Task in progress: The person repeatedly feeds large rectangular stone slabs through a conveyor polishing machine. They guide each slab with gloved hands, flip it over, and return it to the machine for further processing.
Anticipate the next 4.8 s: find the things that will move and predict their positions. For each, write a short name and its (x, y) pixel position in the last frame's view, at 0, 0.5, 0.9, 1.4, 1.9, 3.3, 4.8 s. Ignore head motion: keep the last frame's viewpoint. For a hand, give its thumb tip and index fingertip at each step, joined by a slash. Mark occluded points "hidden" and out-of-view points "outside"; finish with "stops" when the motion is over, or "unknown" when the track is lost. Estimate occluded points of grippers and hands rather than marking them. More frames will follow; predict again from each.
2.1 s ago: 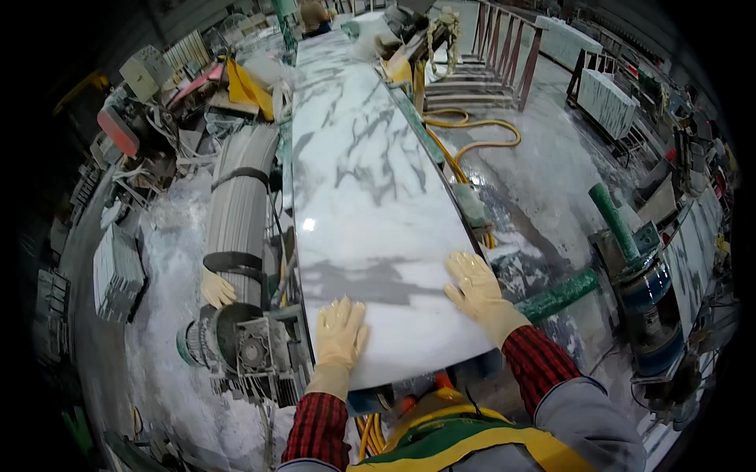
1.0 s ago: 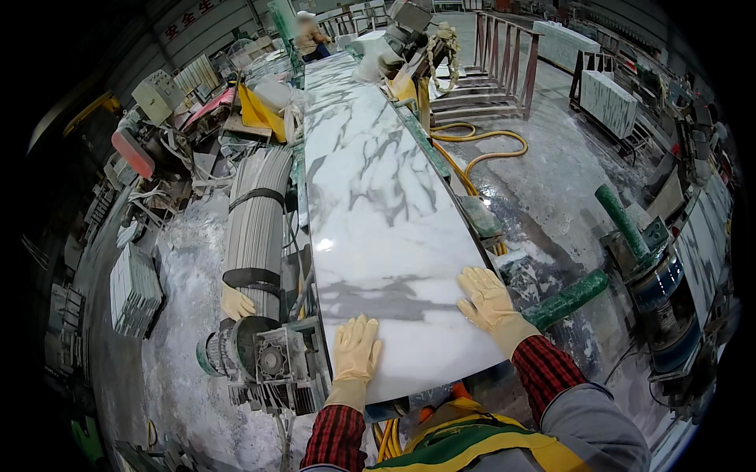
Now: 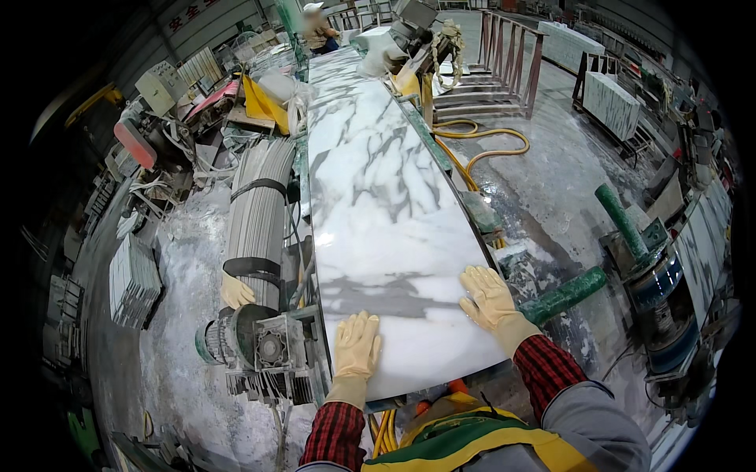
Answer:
white marble slab with a broad grey band: (404, 299) (405, 302) (406, 305) (407, 308) (408, 312) (413, 326) (421, 332)
left hand: (378, 338)/(374, 318) (379, 342)/(375, 321) (379, 345)/(375, 324) (379, 348)/(375, 326) (381, 350)/(376, 330) (389, 364)/(383, 343) (351, 297)/(345, 279)
right hand: (464, 302)/(465, 276) (465, 305)/(466, 278) (466, 306)/(468, 281) (468, 310)/(468, 284) (470, 312)/(470, 287) (501, 360)/(504, 335) (497, 380)/(512, 351)

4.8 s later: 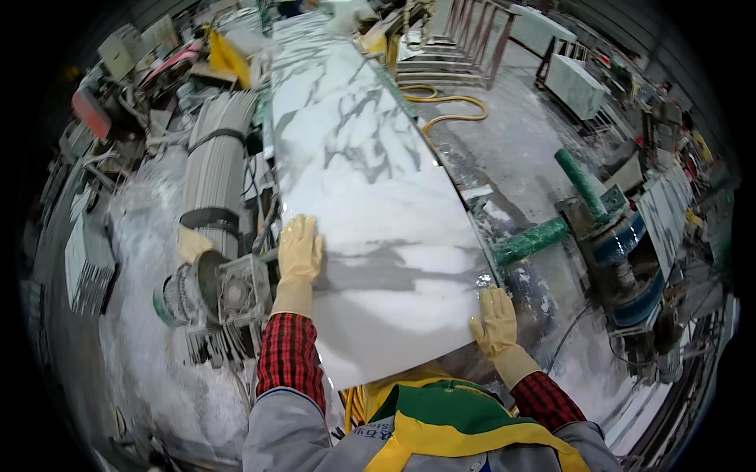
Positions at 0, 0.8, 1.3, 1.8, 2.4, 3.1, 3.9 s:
white marble slab with a broad grey band: (392, 271) (392, 274) (393, 278) (395, 285) (396, 288) (397, 294) (408, 293)
left hand: (317, 238)/(311, 219) (351, 372)/(343, 350) (333, 320)/(311, 297) (318, 274)/(300, 254) (308, 244)/(294, 228) (327, 338)/(317, 319) (341, 221)/(322, 217)
right hand: (471, 321)/(484, 291) (467, 321)/(480, 293) (474, 325)/(484, 297) (481, 330)/(492, 302) (484, 336)/(497, 306) (473, 355)/(463, 360) (434, 367)/(428, 360)

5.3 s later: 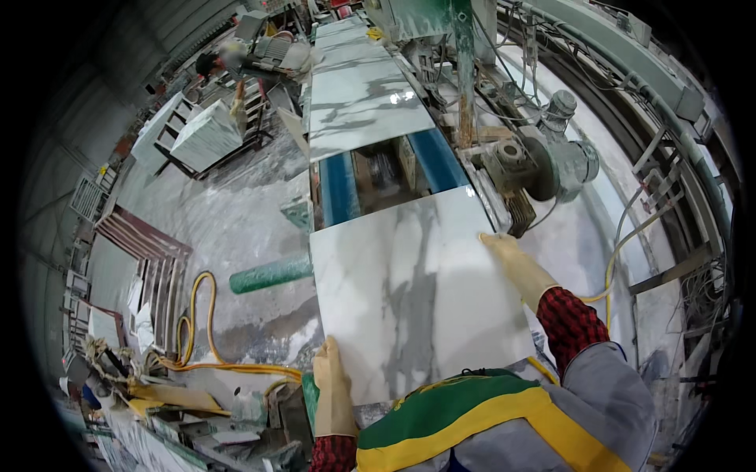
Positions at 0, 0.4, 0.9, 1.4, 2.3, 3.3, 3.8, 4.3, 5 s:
white marble slab with a broad grey band: (416, 295) (407, 248) (396, 222) (384, 195) (381, 183) (356, 171) (374, 185) (377, 180) (369, 176)
left hand: (335, 340)/(333, 339) (327, 302)/(335, 312) (321, 300)/(333, 311) (323, 281)/(332, 284) (326, 276)/(336, 282) (313, 326)/(324, 339) (326, 376)/(335, 379) (325, 354)/(331, 358) (332, 340)/(339, 345)
right hand: (477, 235)/(486, 239) (495, 258)/(491, 267) (494, 284)/(486, 293) (484, 265)/(483, 266) (490, 248)/(488, 261) (425, 231)/(422, 226) (331, 259)/(322, 246) (344, 252)/(337, 237) (437, 226)/(428, 203)

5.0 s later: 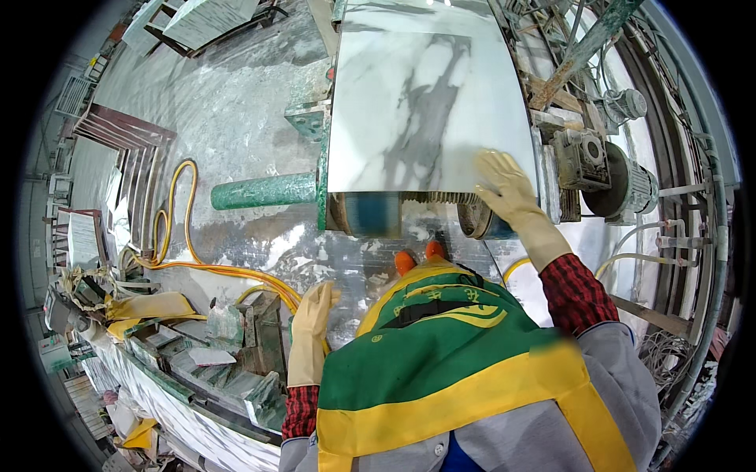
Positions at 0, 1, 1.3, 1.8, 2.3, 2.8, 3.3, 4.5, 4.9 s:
white marble slab with a broad grey band: (429, 112) (406, 105) stops
white marble slab with branching grey veins: (230, 439) (230, 439) (230, 439) (230, 439) (230, 439) (263, 435) (272, 437) stops
left hand: (327, 284)/(332, 284) (293, 397)/(285, 390) (314, 437)/(301, 431) (325, 447)/(317, 441) outside outside outside outside outside
right hand: (480, 187)/(479, 157) (514, 238)/(512, 219) (487, 307)/(484, 292) (480, 342)/(479, 330) (335, 446)/(320, 446) (291, 429)/(269, 423) (261, 427)/(243, 422) (264, 429)/(248, 424) (266, 427)/(251, 423)

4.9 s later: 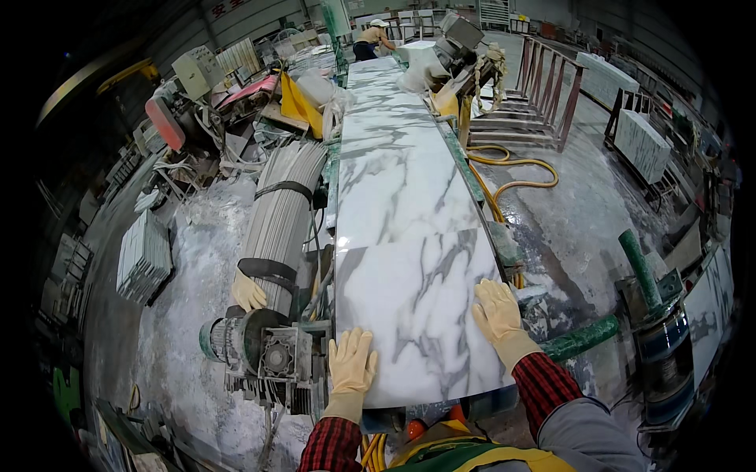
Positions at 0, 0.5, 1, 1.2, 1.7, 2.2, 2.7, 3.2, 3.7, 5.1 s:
white marble slab with branching grey veins: (421, 319) (421, 322) (422, 326) (422, 327) (423, 331) (423, 336) (424, 339) (425, 342) (425, 346) (425, 355)
left hand: (374, 354)/(368, 334) (375, 357)/(368, 337) (375, 360)/(369, 341) (376, 362)/(369, 343) (376, 366)/(369, 346) (376, 369)/(370, 349) (376, 372)/(370, 354) (376, 375)/(371, 357) (377, 379)/(371, 360) (376, 389)/(370, 369)
right hand: (476, 308)/(479, 288) (478, 311)/(480, 291) (479, 314)/(481, 295) (481, 315)/(482, 297) (481, 318)/(483, 299) (483, 320)/(483, 302) (484, 324)/(485, 305) (485, 327)/(486, 309) (486, 331)/(486, 312) (487, 341)/(488, 322)

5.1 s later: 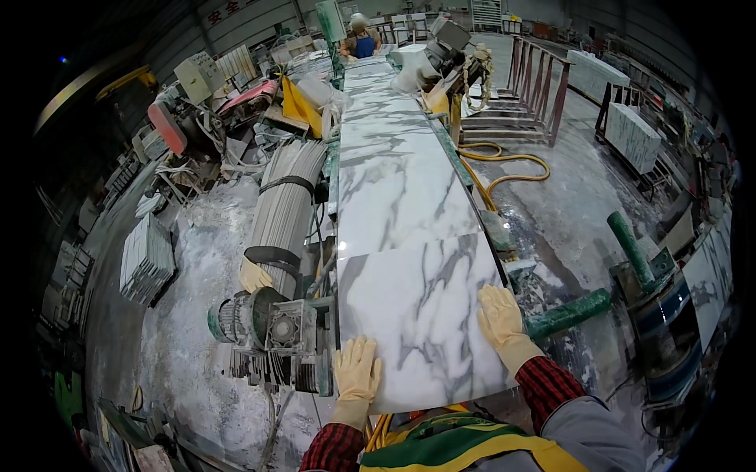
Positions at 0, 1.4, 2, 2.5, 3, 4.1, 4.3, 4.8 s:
white marble slab with branching grey veins: (423, 323) (424, 329) (428, 337) (426, 340) (424, 340) (449, 340) (429, 347) (508, 333)
left hand: (378, 362)/(371, 343) (371, 376)/(366, 355) (378, 400)/(373, 376) (369, 357)/(349, 331) (359, 311)/(342, 291) (387, 269)/(376, 260) (372, 267)/(363, 271) (413, 268)/(390, 273)
right hand: (481, 313)/(480, 295) (487, 340)/(489, 317) (525, 405)/(534, 396) (501, 400)/(494, 405) (497, 403)/(493, 411) (482, 408)/(473, 417) (470, 405)/(458, 409) (545, 405)/(543, 399)

